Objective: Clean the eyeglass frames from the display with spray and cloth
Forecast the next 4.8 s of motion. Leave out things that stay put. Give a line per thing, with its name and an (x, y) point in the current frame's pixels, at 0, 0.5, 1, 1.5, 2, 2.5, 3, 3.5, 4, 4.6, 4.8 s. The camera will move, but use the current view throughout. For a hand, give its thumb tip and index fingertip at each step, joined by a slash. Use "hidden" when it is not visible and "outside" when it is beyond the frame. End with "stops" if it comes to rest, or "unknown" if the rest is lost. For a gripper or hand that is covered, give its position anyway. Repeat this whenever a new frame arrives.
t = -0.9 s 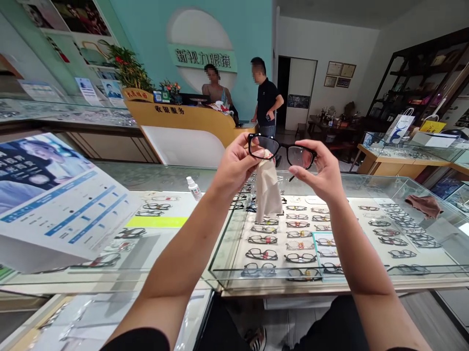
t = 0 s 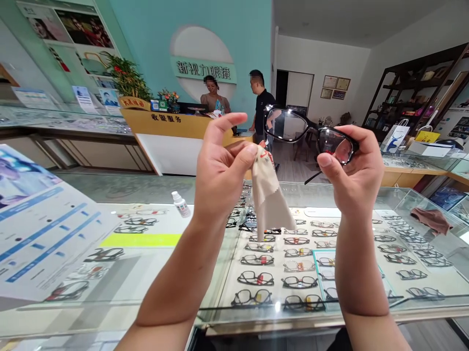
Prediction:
black-framed eyeglasses: (311, 134) (307, 140) (303, 146) (293, 158) (292, 156) (279, 146) (278, 147) (283, 140) stops
beige cleaning cloth: (269, 191) (252, 186) (241, 158) (236, 187) (237, 192) (225, 161) (225, 161) (241, 173) (238, 151) (233, 151) (237, 155)
left hand: (258, 145)/(245, 118) (229, 143)/(210, 108) (226, 134)/(222, 111) (280, 181)/(258, 137) (270, 177)/(253, 138) (276, 170)/(245, 132) (276, 173)/(245, 130) (270, 162)/(246, 120) (273, 162)/(234, 109) (281, 168)/(237, 112) (279, 164)/(240, 111)
right hand: (318, 156)/(333, 131) (314, 161)/(329, 135) (309, 170)/(328, 136) (302, 177)/(315, 144) (300, 182)/(314, 142) (303, 164)/(312, 134) (303, 163)/(306, 132) (304, 157)/(320, 122) (308, 161)/(329, 110) (329, 139)/(316, 123) (332, 139)/(320, 123)

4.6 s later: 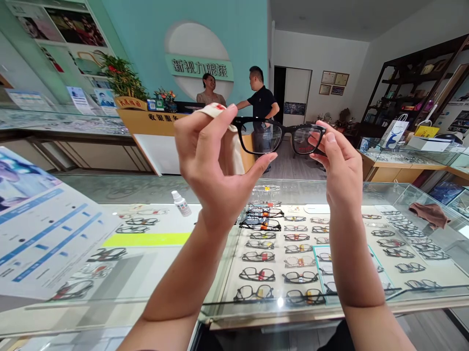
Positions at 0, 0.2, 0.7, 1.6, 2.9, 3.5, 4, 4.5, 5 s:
black-framed eyeglasses: (282, 137) (280, 134) (278, 135) (285, 140) (291, 152) (324, 126) (263, 164) (262, 190) (263, 197)
beige cleaning cloth: (230, 148) (234, 152) (238, 151) (235, 156) (272, 205) (287, 223) (263, 295) (263, 305) (267, 301)
left hand: (279, 164)/(233, 109) (276, 161)/(237, 108) (279, 162)/(237, 101) (276, 161)/(243, 113) (261, 128)/(285, 154) (284, 154)/(294, 189) (292, 265)/(282, 278) (294, 281)/(285, 296) (292, 286)/(291, 289)
right hand: (326, 134)/(314, 119) (329, 135)/(317, 119) (326, 138)/(319, 118) (344, 141)/(322, 119) (282, 170)/(280, 130) (306, 155)/(301, 136) (269, 168)/(271, 164) (268, 192)/(270, 188) (263, 194)/(267, 191)

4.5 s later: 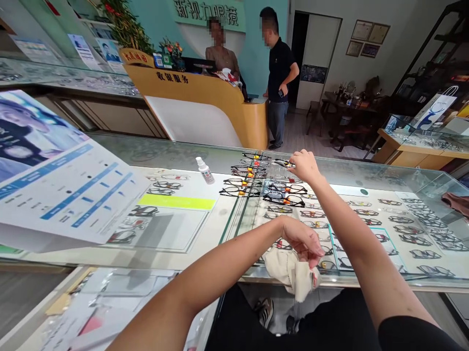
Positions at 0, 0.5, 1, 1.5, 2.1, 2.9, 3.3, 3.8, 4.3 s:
beige cleaning cloth: (291, 271) (293, 268) (294, 266) (291, 261) (292, 244) (293, 227) (293, 227) (296, 221) (296, 221)
clear-framed eyeglasses: (283, 164) (283, 164) (282, 161) (302, 154) (318, 172) (316, 173) (314, 176) (308, 179) (304, 182)
left hand: (324, 256)/(309, 266) (319, 259)/(315, 260) (314, 251)/(312, 246) (321, 238)/(313, 242) (310, 213)/(295, 211) (302, 186)/(290, 191) (303, 183)/(286, 189) (308, 184)/(298, 185) (309, 188)/(302, 184)
right hand: (289, 167)/(291, 163) (282, 169)/(286, 166) (290, 162)/(288, 162) (306, 158)/(304, 156) (324, 178)/(320, 174) (321, 176)/(318, 175) (318, 175)/(314, 180) (314, 179)/(312, 186) (307, 188)/(308, 194)

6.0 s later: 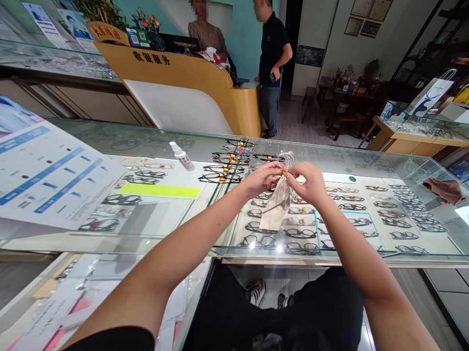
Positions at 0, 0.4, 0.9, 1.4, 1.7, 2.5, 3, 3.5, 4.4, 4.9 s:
beige cleaning cloth: (276, 206) (277, 206) (276, 205) (276, 205) (276, 205) (273, 201) (269, 199) (260, 190) (255, 184) (230, 178)
clear-framed eyeglasses: (287, 168) (287, 168) (286, 168) (286, 167) (284, 168) (282, 160) (294, 163) (299, 160) (326, 146) (324, 145)
left hand: (284, 171)/(283, 170) (284, 172)/(283, 170) (284, 172)/(281, 170) (283, 172)/(282, 170) (283, 173)/(282, 166) (285, 166)/(282, 169) (281, 163)/(274, 167) (263, 148)/(269, 150) (248, 141)/(246, 140) (207, 145)/(187, 139)
right hand: (286, 174)/(287, 179) (286, 173)/(288, 179) (286, 174)/(288, 180) (285, 175)/(288, 181) (283, 176)/(286, 182) (289, 168)/(288, 170) (298, 164)/(299, 168) (304, 161)/(307, 167) (327, 145)/(325, 148) (325, 145)/(325, 148)

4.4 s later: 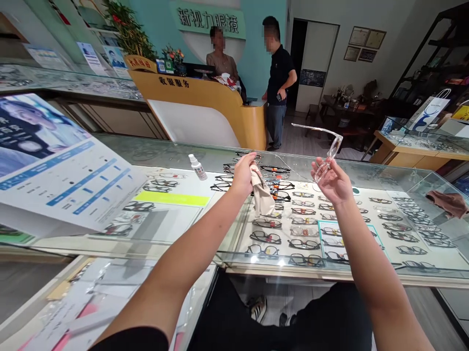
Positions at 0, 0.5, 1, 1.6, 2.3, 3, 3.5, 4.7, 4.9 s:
beige cleaning cloth: (262, 193) (238, 187) (232, 186) (222, 185) (275, 193) (269, 203) (268, 207) (260, 211) (257, 196)
clear-framed eyeglasses: (328, 159) (326, 158) (323, 158) (326, 159) (316, 164) (306, 168) (300, 170) (295, 174) (304, 171)
small white spray bottle: (197, 168) (197, 168) (206, 155) (219, 136) (262, 160) (268, 166) (262, 174) (278, 185) (247, 158)
left hand: (256, 154)/(255, 153) (220, 157)/(202, 152) unknown
right hand: (328, 158)/(327, 160) (327, 158)/(326, 161) (325, 159)/(324, 161) (329, 159)/(327, 162) (320, 164)/(318, 167) (308, 169)/(309, 174) (301, 174)/(303, 179) (296, 175)/(299, 180) (304, 169)/(304, 173)

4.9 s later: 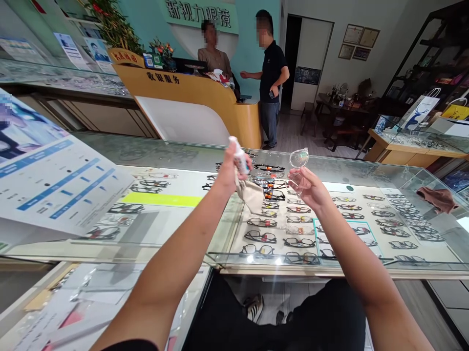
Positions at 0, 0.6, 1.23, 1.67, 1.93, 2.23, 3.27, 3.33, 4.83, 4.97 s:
beige cleaning cloth: (251, 195) (229, 189) (214, 185) (216, 178) (275, 197) (274, 196) (279, 189) (278, 189) (271, 183) (270, 182)
clear-framed eyeglasses: (298, 170) (301, 168) (299, 168) (301, 168) (293, 170) (284, 173) (289, 171) (292, 172) (296, 172) (300, 170)
small white spray bottle: (239, 157) (214, 160) (198, 163) stops
right hand: (298, 167)/(298, 171) (301, 165)/(301, 168) (299, 166)/(302, 170) (300, 166)/(304, 171) (288, 173)/(292, 178) (279, 181)/(283, 184) (282, 176)/(290, 180) (285, 174)/(292, 179) (293, 170)/(295, 176) (297, 167)/(301, 174)

